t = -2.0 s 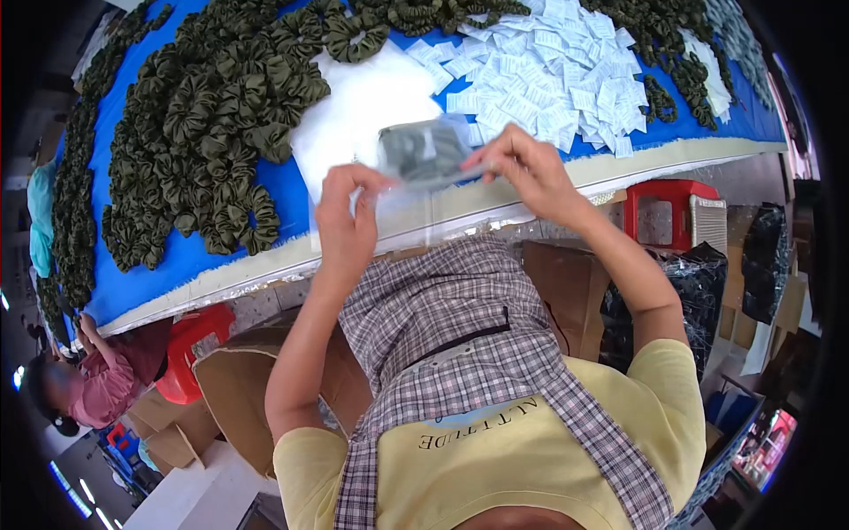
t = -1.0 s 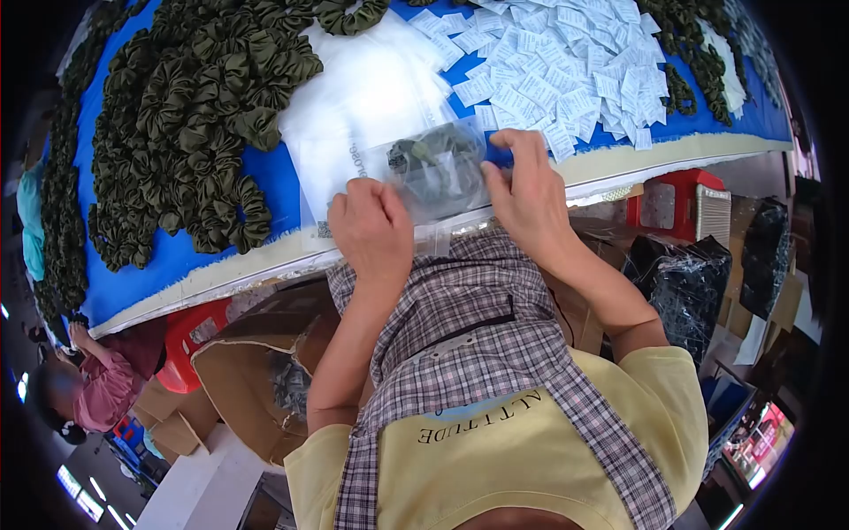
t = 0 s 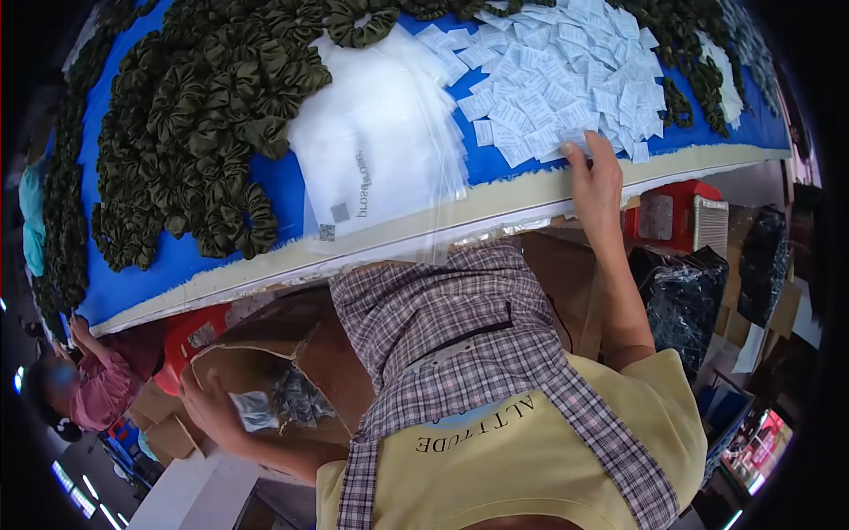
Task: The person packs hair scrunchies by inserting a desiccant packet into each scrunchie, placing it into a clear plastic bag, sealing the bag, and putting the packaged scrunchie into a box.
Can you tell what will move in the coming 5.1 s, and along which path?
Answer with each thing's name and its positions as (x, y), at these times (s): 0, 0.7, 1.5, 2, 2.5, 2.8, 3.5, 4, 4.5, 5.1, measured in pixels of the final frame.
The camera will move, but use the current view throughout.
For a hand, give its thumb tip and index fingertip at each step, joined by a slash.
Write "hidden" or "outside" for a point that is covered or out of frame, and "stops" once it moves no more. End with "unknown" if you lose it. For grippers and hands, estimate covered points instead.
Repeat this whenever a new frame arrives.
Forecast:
dark green scrunchie: hidden (280, 51) (442, 244) (455, 175) (456, 176) (436, 219) (431, 188) (458, 183) (419, 155) (402, 147)
white desiccant packet: hidden (421, 10) (463, 242) (470, 168) (470, 169) (447, 215) (447, 180) (473, 174) (428, 144) (401, 160)
clear plastic bag: hidden hidden (369, 158) (369, 158) (370, 163) (374, 171) (366, 160) (398, 143) (402, 175) (405, 181)
left hand: (208, 377)/(188, 361) (287, 62)/(289, 40) (429, 246)/(415, 215) (409, 218)/(404, 201) (405, 204)/(399, 198) (393, 197)/(388, 199) (405, 226)/(363, 194) (423, 222)/(385, 177) (430, 226)/(394, 185) (412, 237)/(374, 204)
right hand: (566, 152)/(572, 138) outside (464, 243)/(461, 227) (467, 175)/(472, 163) (468, 176)/(474, 163) (451, 209)/(446, 175) (442, 190)/(446, 135) (466, 180)/(476, 125) (440, 179)/(461, 135) (469, 172)/(470, 132)

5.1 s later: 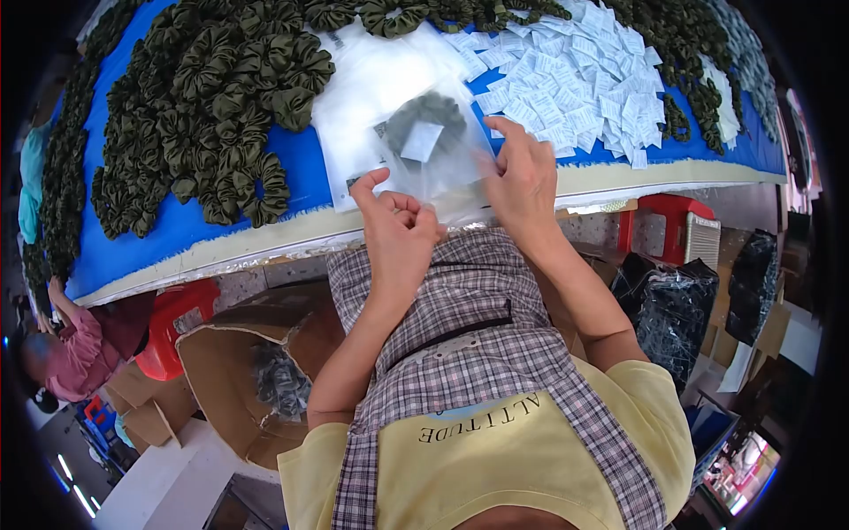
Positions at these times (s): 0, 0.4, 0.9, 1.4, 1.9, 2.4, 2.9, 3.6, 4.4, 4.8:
dark green scrunchie: (424, 129) (439, 139) (436, 146) (459, 154) (460, 154) (470, 172) (468, 180) (469, 174) hidden hidden
white desiccant packet: (422, 140) (435, 151) (432, 157) (462, 165) (461, 165) (464, 194) (463, 205) (472, 185) hidden hidden
clear plastic bag: (431, 152) (453, 164) (454, 173) (479, 191) (486, 184) (483, 170) (473, 178) (479, 174) hidden hidden
dark green scrunchie: (393, 13) (393, 13) (393, 13) (393, 13) (393, 13) (393, 13) (393, 13) (393, 13) (393, 13) outside
left hand: (426, 214)/(390, 181) (425, 231)/(417, 208) (430, 229)/(426, 221) (431, 249)/(429, 239) (441, 237)/(447, 237) (432, 226)/(433, 227) (424, 222)/(422, 221) (465, 207)/(455, 158) (344, 101)/(344, 63) (384, 17)/outside
right hand: (483, 159)/(489, 120) (485, 211)/(485, 190) (461, 238)/(455, 241) (688, 268)/(689, 261) (533, 210)/(534, 212) (529, 204)/(530, 205) (518, 191)/(521, 196) (483, 229)/(492, 174) (527, 129)/(528, 115) (523, 99)/(525, 87)

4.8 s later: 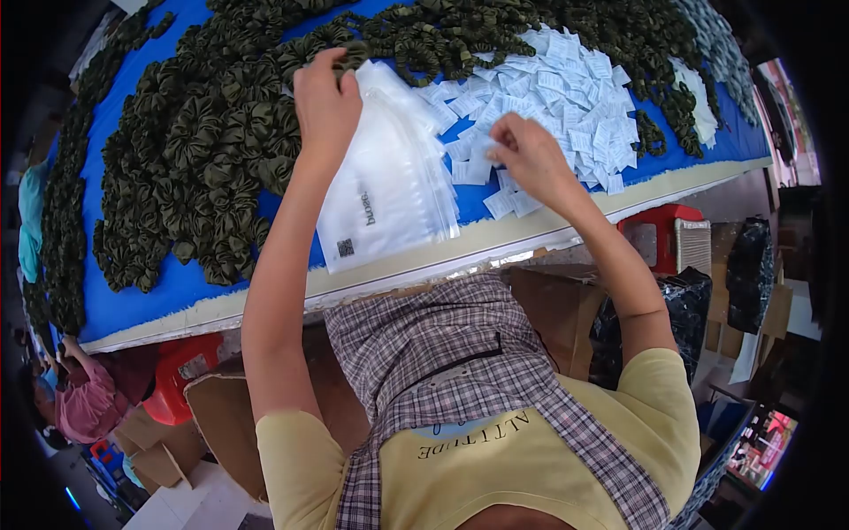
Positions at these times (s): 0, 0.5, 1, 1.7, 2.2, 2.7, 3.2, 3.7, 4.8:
dark green scrunchie: (349, 58) (351, 163) (425, 246) (443, 186) (446, 183) (430, 235) (415, 219) (422, 202) (373, 207)
white desiccant packet: (488, 150) (408, 60) (433, 249) (445, 185) (448, 181) (422, 239) (413, 217) (432, 192) (369, 195)
clear plastic bag: (390, 185) (390, 185) (390, 185) (390, 185) (391, 193) (376, 235) (356, 228) (368, 224) (364, 252)
left hand: (354, 79)/(350, 58) (332, 171)/(329, 155) (425, 254)/(412, 226) (409, 213)/(403, 204) (393, 208)/(387, 209) (398, 227)/(393, 226) (386, 240)/(378, 233) (415, 256)/(389, 215) (401, 279)/(364, 248)
right hand: (493, 147)/(494, 134) (414, 46)/(411, 42) (439, 236)/(428, 211) (448, 177)/(449, 161) (450, 177)/(450, 157) (424, 230)/(396, 184) (421, 220)/(409, 177) (427, 194)/(433, 163) (432, 208)/(435, 180)

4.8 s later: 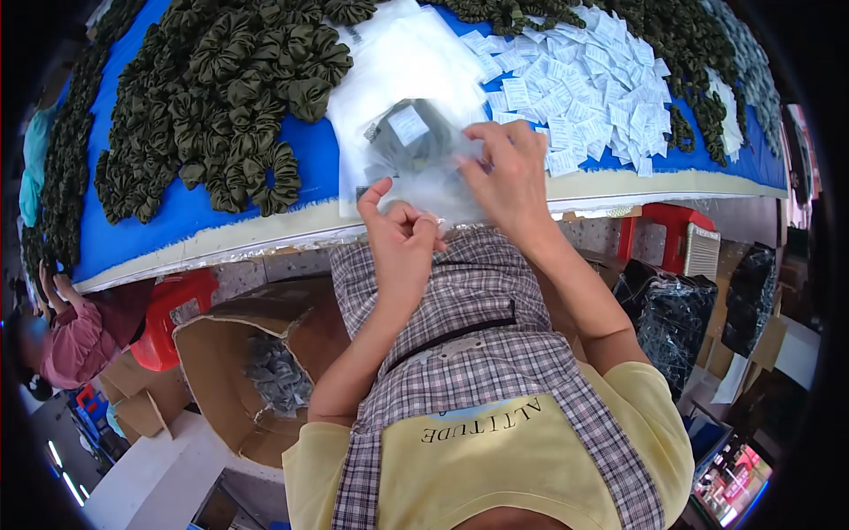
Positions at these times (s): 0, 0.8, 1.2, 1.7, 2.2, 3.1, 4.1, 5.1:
dark green scrunchie: (411, 138) (428, 157) (441, 172) (443, 148) (437, 170) (431, 171) hidden hidden
white desiccant packet: (407, 126) (423, 147) (439, 161) (439, 127) (438, 169) (436, 163) hidden hidden
clear plastic bag: (418, 159) (439, 176) (450, 193) (446, 171) (437, 182) (431, 173) hidden hidden
dark green scrunchie: (308, 101) (308, 101) (308, 101) (308, 101) (308, 101) (308, 101) (321, 81) (470, 221)
white desiccant packet: hidden hidden hidden hidden hidden hidden (486, 5) (502, 198)
left hand: (430, 219)/(393, 182) (428, 231)/(424, 229) (404, 251)/(403, 245) (398, 200)/(406, 192) (395, 221)/(399, 221) (425, 198)/(408, 151) (318, 96)/(302, 73) (467, 221)/(453, 185)
right hand: (471, 150)/(480, 121) (456, 247)/(451, 249) (669, 258)/(667, 257) (505, 198)/(492, 195) (497, 188)/(494, 197) (456, 221)/(462, 166) (498, 7)/(502, 6) (487, 205)/(479, 183)

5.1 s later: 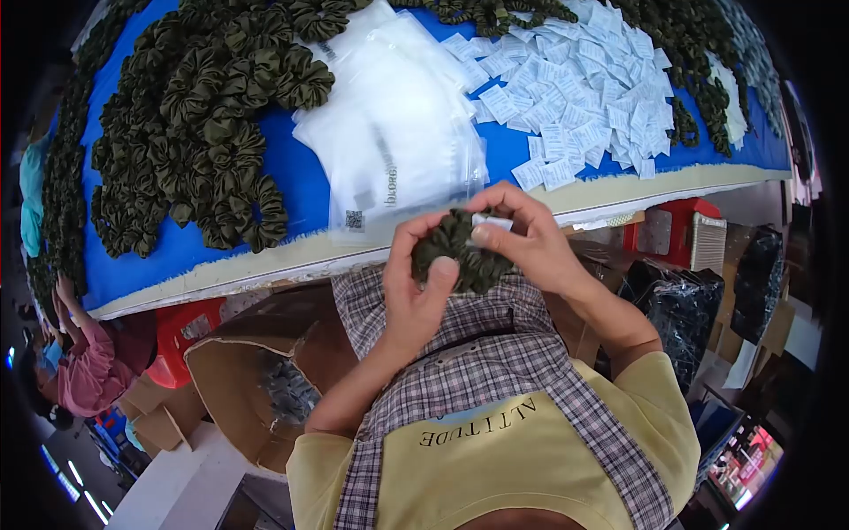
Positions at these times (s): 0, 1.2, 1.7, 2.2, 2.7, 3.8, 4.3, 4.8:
dark green scrunchie: (459, 252) (470, 178) (456, 199) (440, 182) (409, 147) (403, 174) (421, 180) (425, 196)
white desiccant packet: (491, 227) (493, 160) (467, 180) (472, 167) hidden (426, 161) (444, 171) (449, 190)
clear plastic bag: (405, 166) (390, 161) (389, 163) (390, 161) (408, 176) (420, 199) (441, 219) (446, 234)
left hand: (455, 255)/(438, 217) (429, 194)/(425, 192) (419, 187)/(411, 187) (403, 225)/(384, 200) (432, 233)/(395, 190) (413, 260)/(408, 253) (409, 261)/(403, 253) (419, 284)/(405, 264)
right hand: (475, 235)/(466, 211) (499, 162)/(494, 137) (475, 182)/(471, 143) (454, 173)/(464, 118) (446, 179)/(465, 136) (434, 265)/(429, 264) (686, 230)/(679, 219) (677, 263)/(669, 267)

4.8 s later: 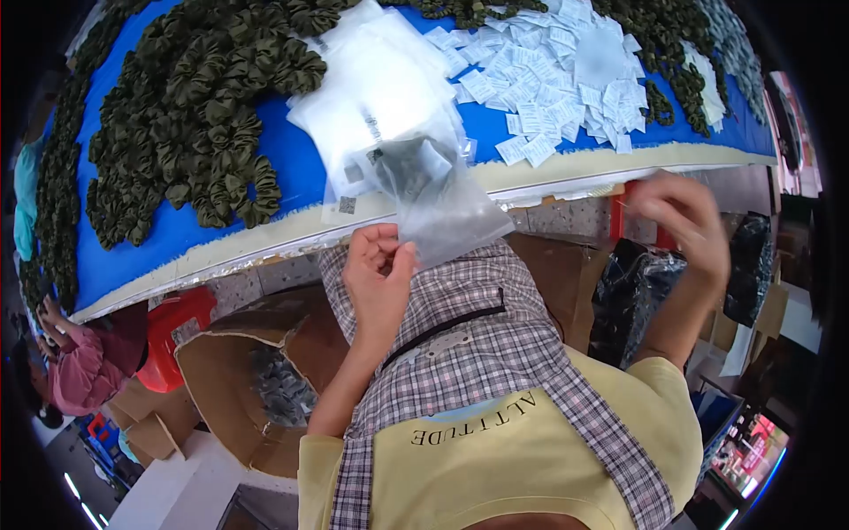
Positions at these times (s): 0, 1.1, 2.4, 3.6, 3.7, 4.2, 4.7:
dark green scrunchie: (411, 167) (399, 87) (396, 156) hidden hidden hidden hidden
clear plastic bag: (431, 196) (403, 94) (402, 159) hidden hidden hidden hidden
dark green scrunchie: (253, 192) (253, 192) (253, 192) (253, 192) (257, 175) (256, 152) (424, 189)
white desiccant packet: hidden hidden hidden (481, 42) (474, 8) outside (442, 182)
left hand: (407, 251)/(393, 232) (343, 126)/(342, 127) (365, 183)/(362, 168) (267, 206)/(246, 173) (267, 190)/(249, 159) (240, 168)/(223, 140) (436, 201)/(398, 159)
right hand: (656, 209)/(649, 215) (469, 102)/(459, 97) (449, 152)/(447, 128) (489, 49)/(491, 44) (480, 12)/(480, 5) outside (445, 184)/(435, 163)

